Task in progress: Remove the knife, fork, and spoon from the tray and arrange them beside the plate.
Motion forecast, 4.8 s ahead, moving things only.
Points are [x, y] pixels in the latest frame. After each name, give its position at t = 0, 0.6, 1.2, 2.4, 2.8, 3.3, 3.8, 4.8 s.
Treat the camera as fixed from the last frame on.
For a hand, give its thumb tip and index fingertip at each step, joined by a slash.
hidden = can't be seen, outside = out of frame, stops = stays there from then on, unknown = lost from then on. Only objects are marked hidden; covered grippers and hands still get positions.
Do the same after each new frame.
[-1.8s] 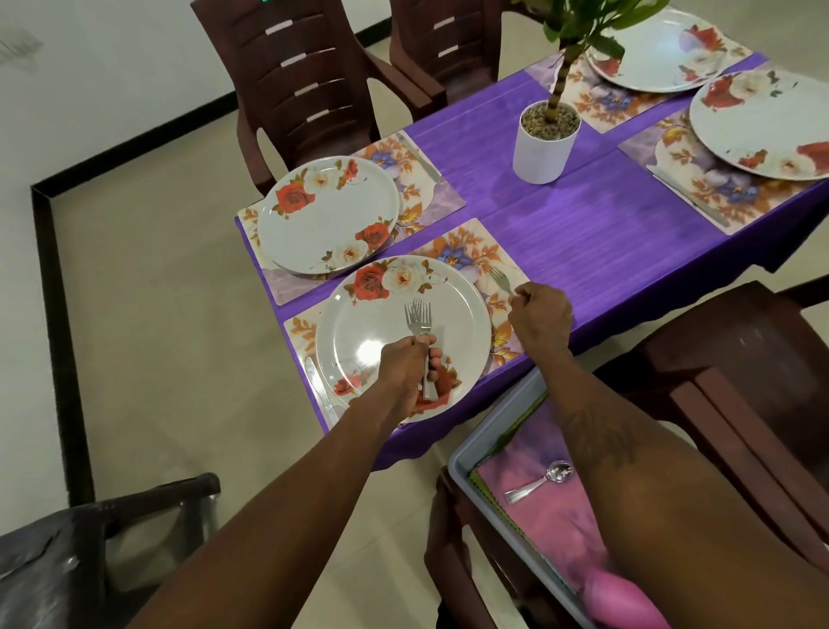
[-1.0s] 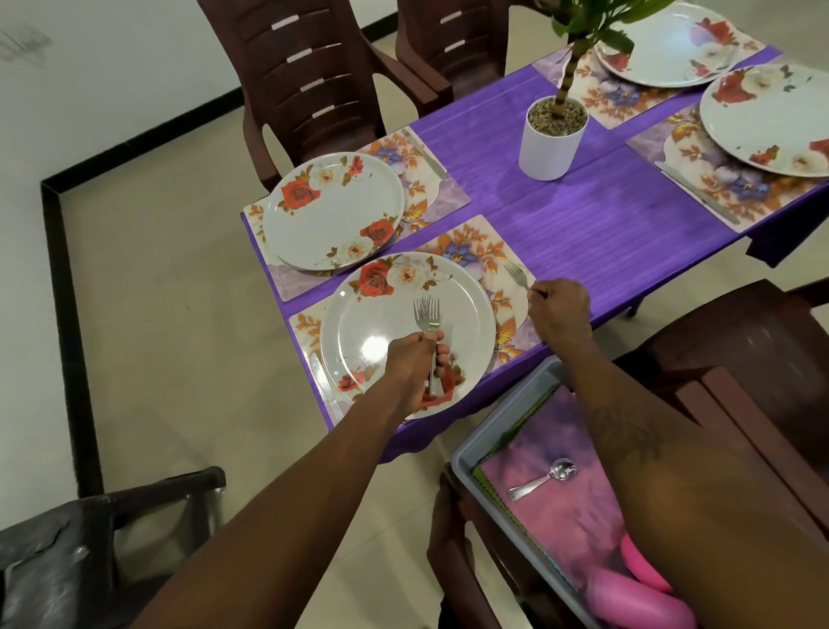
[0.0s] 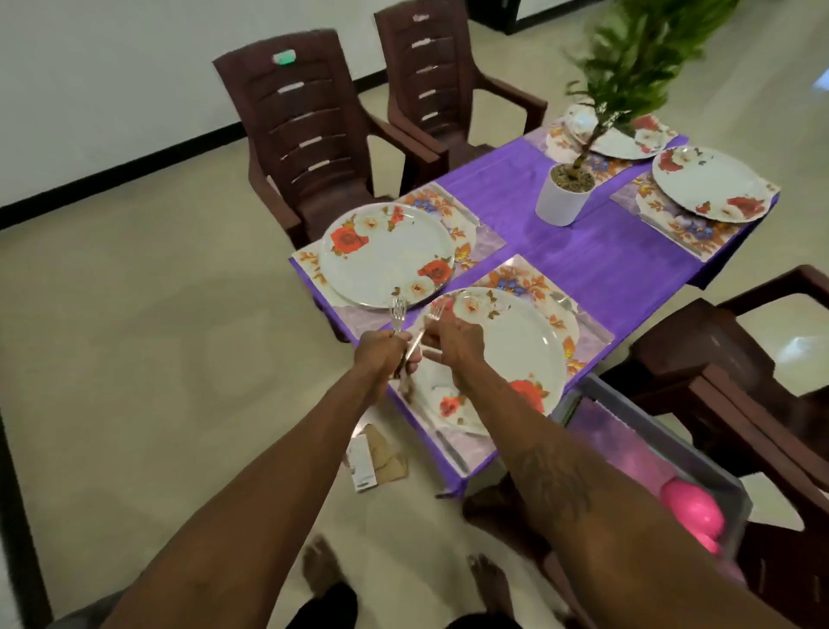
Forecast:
steel fork: [414, 342] [244, 275] [271, 200] [335, 278] [323, 280] [313, 272] stops
steel fork (bunch): [399, 335] [225, 280] [254, 198] [330, 230] [327, 228] [329, 225] [324, 220] [269, 189]
left hand: [409, 343]/[416, 350] [240, 282]/[241, 287] [261, 203]/[259, 208] [331, 232]/[331, 235] [329, 231]/[327, 234] [323, 228]/[318, 234] [317, 223]/[314, 227] [266, 190]/[253, 195]
right hand: [430, 326]/[427, 330] [247, 269]/[250, 275] [273, 199]/[278, 204] [330, 274]/[333, 275] [323, 283]/[322, 285] [316, 279]/[310, 276] [315, 278]/[305, 287] [260, 183]/[263, 188]

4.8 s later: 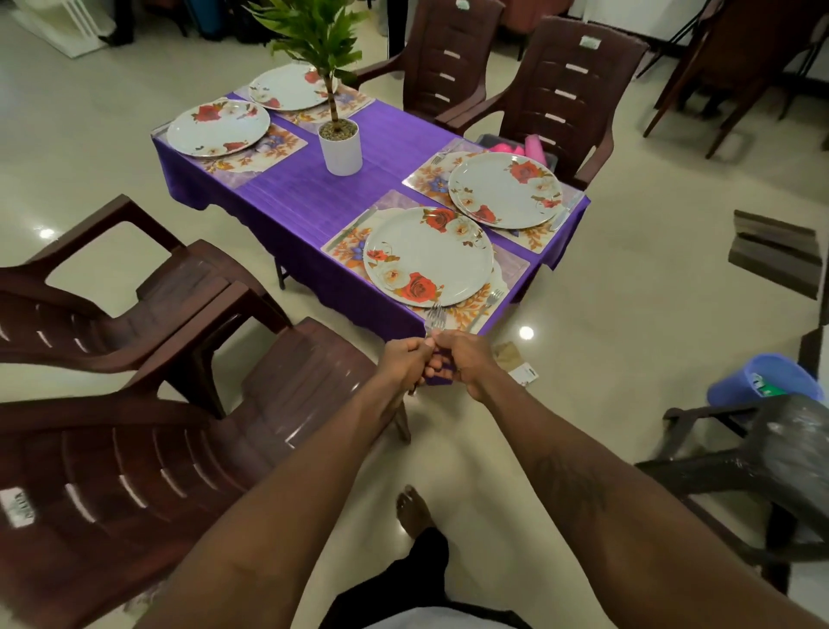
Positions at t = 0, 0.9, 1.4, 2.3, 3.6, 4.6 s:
steel fork: hidden hidden [45, 407] [36, 265] [85, 161] [239, 163]
steel fork (bunch): [431, 335] [216, 423] [24, 411] outside [61, 150] [192, 143]
left hand: [429, 343]/[438, 358] [210, 432]/[226, 431] [31, 417]/[48, 423] [1, 254]/outside [56, 156]/[60, 161] [186, 146]/[190, 148]
right hand: [434, 337]/[430, 343] [210, 413]/[205, 429] [33, 403]/[36, 409] [28, 249]/[28, 253] [70, 155]/[84, 161] [227, 159]/[232, 164]

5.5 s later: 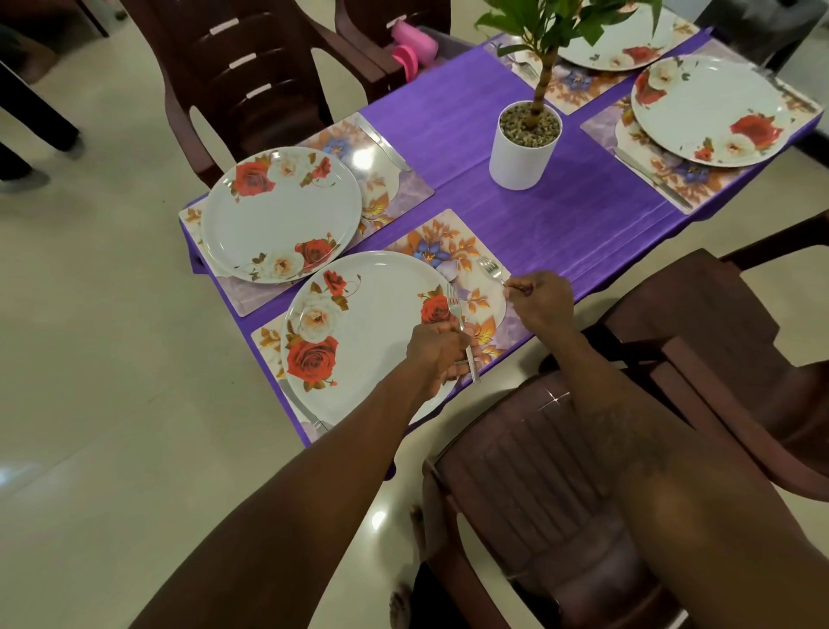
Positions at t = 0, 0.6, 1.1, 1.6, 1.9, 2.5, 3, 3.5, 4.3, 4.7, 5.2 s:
steel fork: [499, 275] [522, 295] stops
steel fork (bunch): [462, 333] [376, 298] [185, 249] [182, 191] [199, 181] [177, 222] [186, 231] [183, 230] [183, 233] [175, 228] [175, 228]
left hand: [470, 336]/[469, 332] [387, 302]/[391, 301] [184, 266]/[196, 269] [191, 199]/[198, 201] [209, 192]/[217, 196] [181, 221]/[193, 225] [193, 228]/[202, 230] [191, 219]/[199, 226] [191, 223]/[202, 225] [187, 200]/[202, 201] [146, 157]/[149, 164]
right hand: [507, 289]/[511, 286] [430, 267]/[432, 268] [218, 247]/[214, 235] [218, 191]/[224, 193] [226, 185]/[231, 188] [205, 236]/[202, 239] [208, 250]/[210, 253] [205, 251]/[198, 254] [204, 249]/[197, 259] [193, 243]/[187, 254] [170, 170]/[161, 175]

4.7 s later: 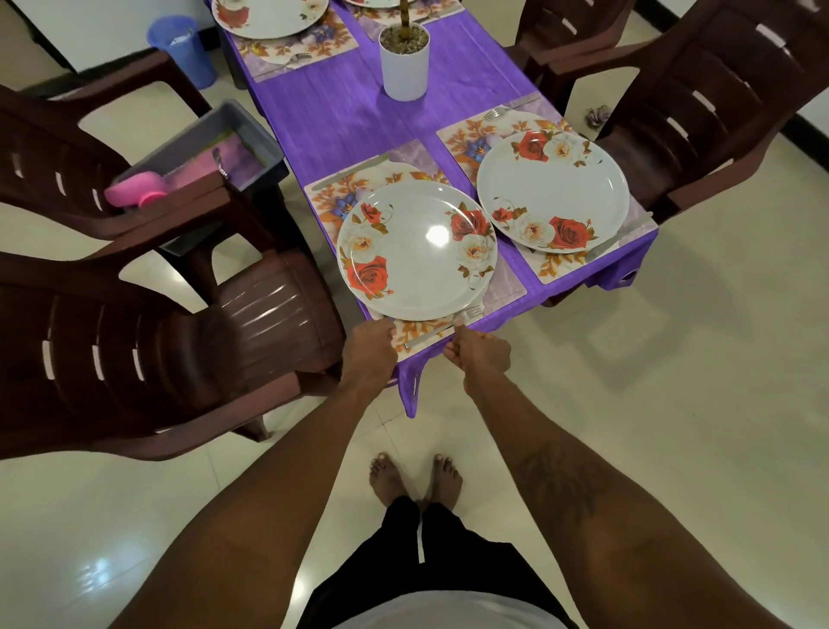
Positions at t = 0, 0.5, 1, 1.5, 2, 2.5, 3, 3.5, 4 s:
steel spoon (bunch): [219, 162] [219, 162] [219, 162] [219, 162] [219, 162] [219, 162] [219, 162] [218, 172] [162, 109]
left hand: [393, 339]/[390, 330] [336, 374]/[342, 375] [102, 377]/[110, 372] outside outside [27, 142]/[45, 133] [148, 134]/[154, 134] [206, 165]/[212, 167] [149, 113]/[147, 118]
right hand: [453, 325]/[461, 337] [363, 343]/[365, 356] [114, 334]/[128, 347] outside/[41, 282] outside/[15, 201] [52, 155]/[55, 160] [170, 164]/[178, 172] [219, 174]/[222, 179] [165, 104]/[164, 108]

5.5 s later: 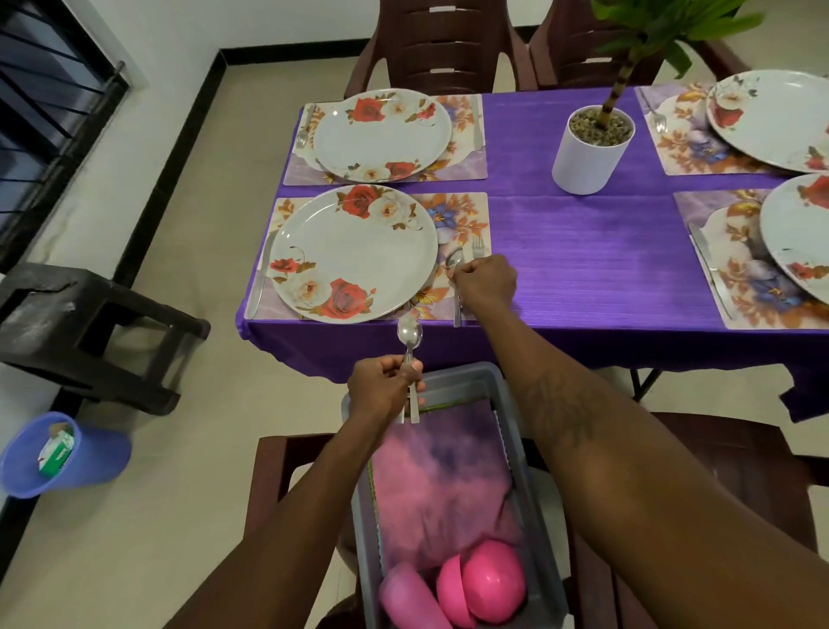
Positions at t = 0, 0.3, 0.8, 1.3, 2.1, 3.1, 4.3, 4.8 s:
steel spoon (bunch): [411, 363] [409, 363] [415, 371] [546, 548] outside outside outside outside
left hand: [415, 366]/[417, 370] [414, 369]/[417, 372] [415, 379]/[426, 388] [530, 564]/[563, 578] outside outside outside outside
right hand: [455, 272]/[461, 275] [453, 271]/[469, 274] [476, 292]/[475, 306] [572, 560]/[555, 535] outside outside outside outside

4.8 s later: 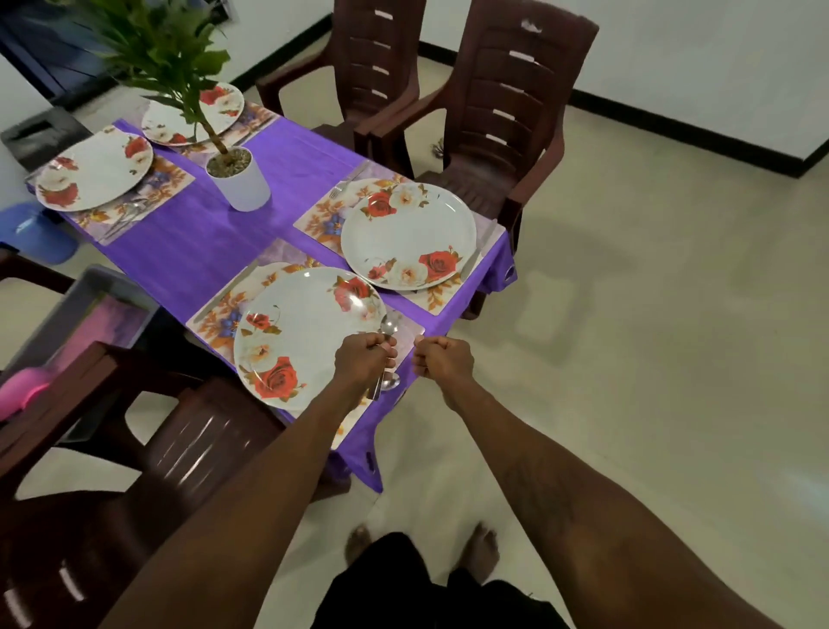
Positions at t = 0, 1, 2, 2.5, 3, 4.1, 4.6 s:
steel spoon (bunch): [383, 348] [409, 182] [383, 191] [417, 151] [507, 112] outside outside
left hand: [388, 346]/[397, 345] [408, 178]/[405, 179] [379, 184]/[376, 189] [412, 148]/[409, 150] [507, 102]/[503, 104] outside outside
right hand: [417, 339]/[417, 347] [409, 177]/[409, 183] [352, 171]/[353, 177] [391, 144]/[393, 147] [495, 101]/[497, 112] outside outside

